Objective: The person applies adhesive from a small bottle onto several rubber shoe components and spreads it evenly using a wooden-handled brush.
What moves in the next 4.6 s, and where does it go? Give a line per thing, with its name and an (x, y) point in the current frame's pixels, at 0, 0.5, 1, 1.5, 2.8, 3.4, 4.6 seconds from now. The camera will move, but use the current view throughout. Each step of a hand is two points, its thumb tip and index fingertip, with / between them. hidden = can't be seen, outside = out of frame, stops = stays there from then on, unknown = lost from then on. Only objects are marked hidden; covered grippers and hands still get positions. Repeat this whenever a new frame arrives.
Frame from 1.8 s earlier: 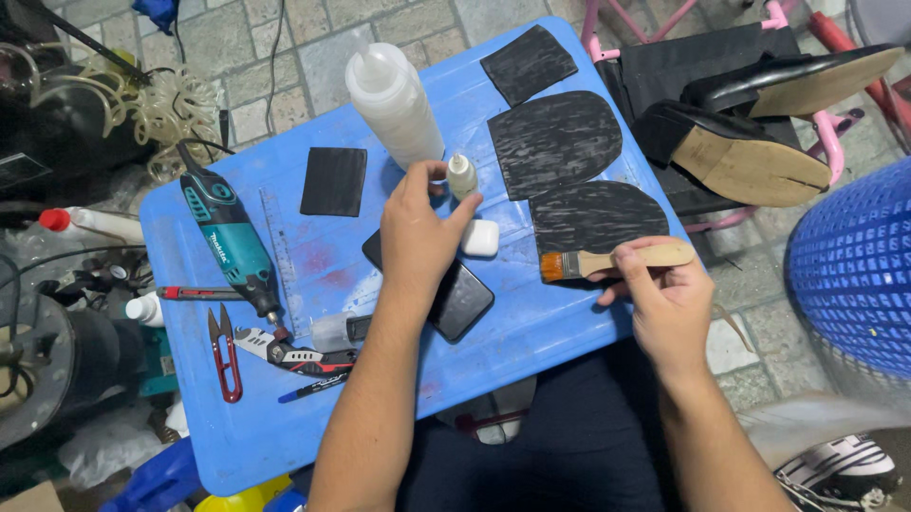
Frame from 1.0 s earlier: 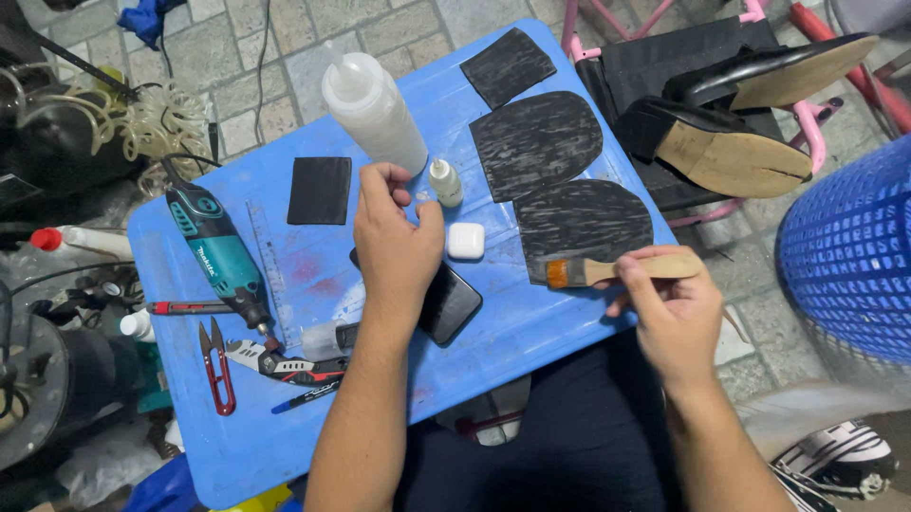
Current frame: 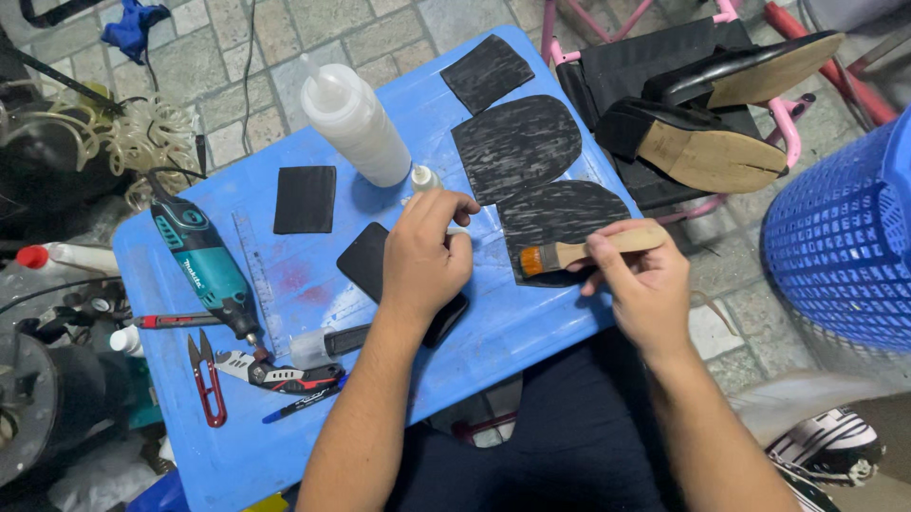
wooden-handled brush: (591, 249) (634, 230) (630, 226) (571, 223) (565, 204) (619, 191) (659, 209)
left hand: (452, 233)/(470, 211) (447, 234)/(465, 212) (448, 232)/(463, 215) (442, 238)/(466, 220) (489, 308)/(522, 286) (488, 309)/(522, 286) (502, 267)/(498, 250)
right hand: (602, 242)/(603, 236) (640, 220)/(646, 219) (640, 219)/(646, 217) (578, 213)/(580, 212) (571, 195)/(575, 192) (626, 181)/(636, 178) (682, 198)/(682, 199)

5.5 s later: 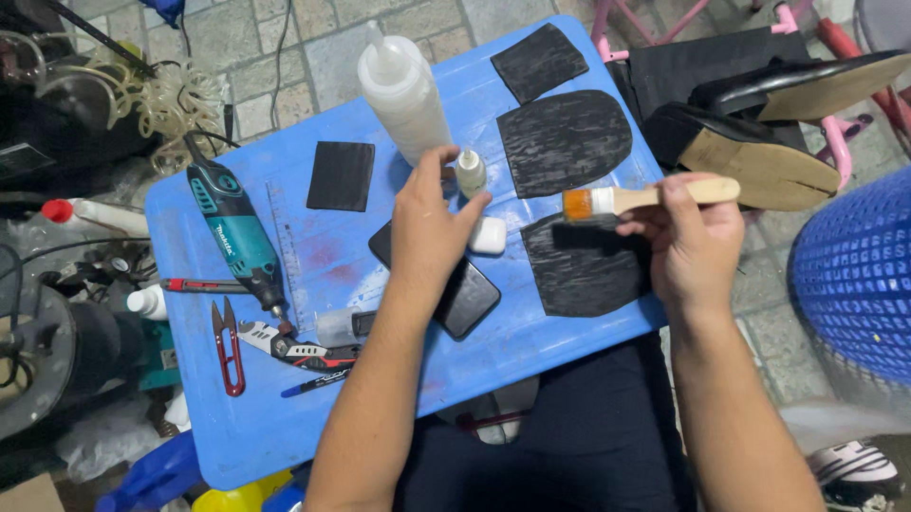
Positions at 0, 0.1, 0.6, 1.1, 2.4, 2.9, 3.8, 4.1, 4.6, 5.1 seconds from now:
wooden-handled brush: (649, 196) (635, 174) (609, 149) (615, 148) (618, 148) (591, 161) (649, 150) (610, 169) (686, 145) (601, 142)
small adhesive bottle: (471, 175) (475, 172) (489, 184) (497, 180) (501, 191) (472, 165) (469, 173) stops
left hand: (487, 196)/(455, 152) (487, 188)/(463, 152) (497, 201)/(489, 163) (501, 200)/(497, 160) (504, 206)/(498, 169) (481, 181)/(460, 155) (482, 186)/(455, 165) stops
right hand: (678, 185)/(670, 185) (665, 155)/(658, 156) (632, 134)/(630, 133) (637, 136)/(636, 133) (641, 133)/(638, 132) (602, 150)/(605, 150) (654, 141)/(660, 138) (613, 158)/(619, 156) (694, 137)/(700, 138) (610, 132)/(615, 132)

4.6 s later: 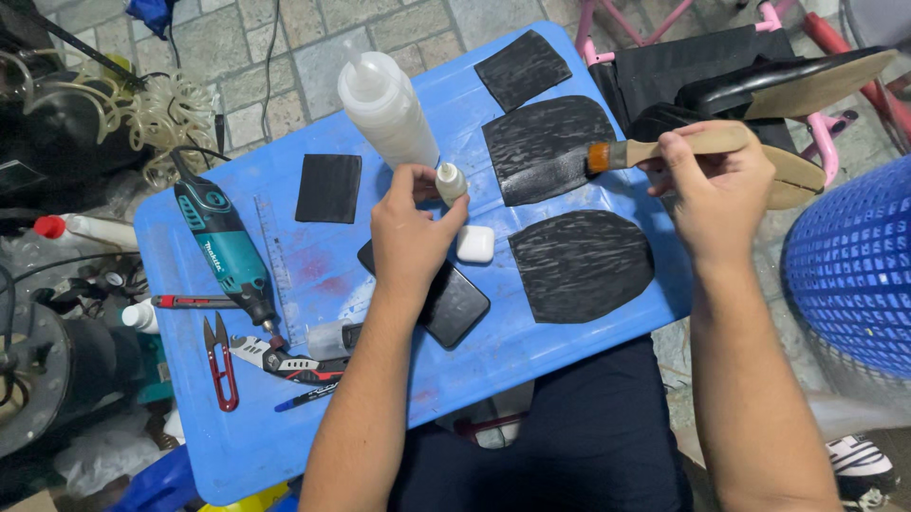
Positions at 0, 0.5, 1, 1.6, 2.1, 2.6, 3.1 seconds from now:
wooden-handled brush: (665, 148) (580, 149) (559, 152) (658, 105) (544, 127) (684, 90) (592, 142)
left hand: (465, 197)/(435, 179) (467, 202)/(438, 177) (466, 200)/(436, 176) (465, 201)/(436, 177) (463, 201)/(433, 179) (464, 202)/(434, 177) (475, 204)/(460, 174)
right hand: (673, 140)/(679, 140) (588, 138)/(593, 138) (559, 140)/(565, 142) (661, 98)/(670, 95) (543, 112)/(553, 111) (680, 77)/(690, 81) (610, 127)/(610, 124)

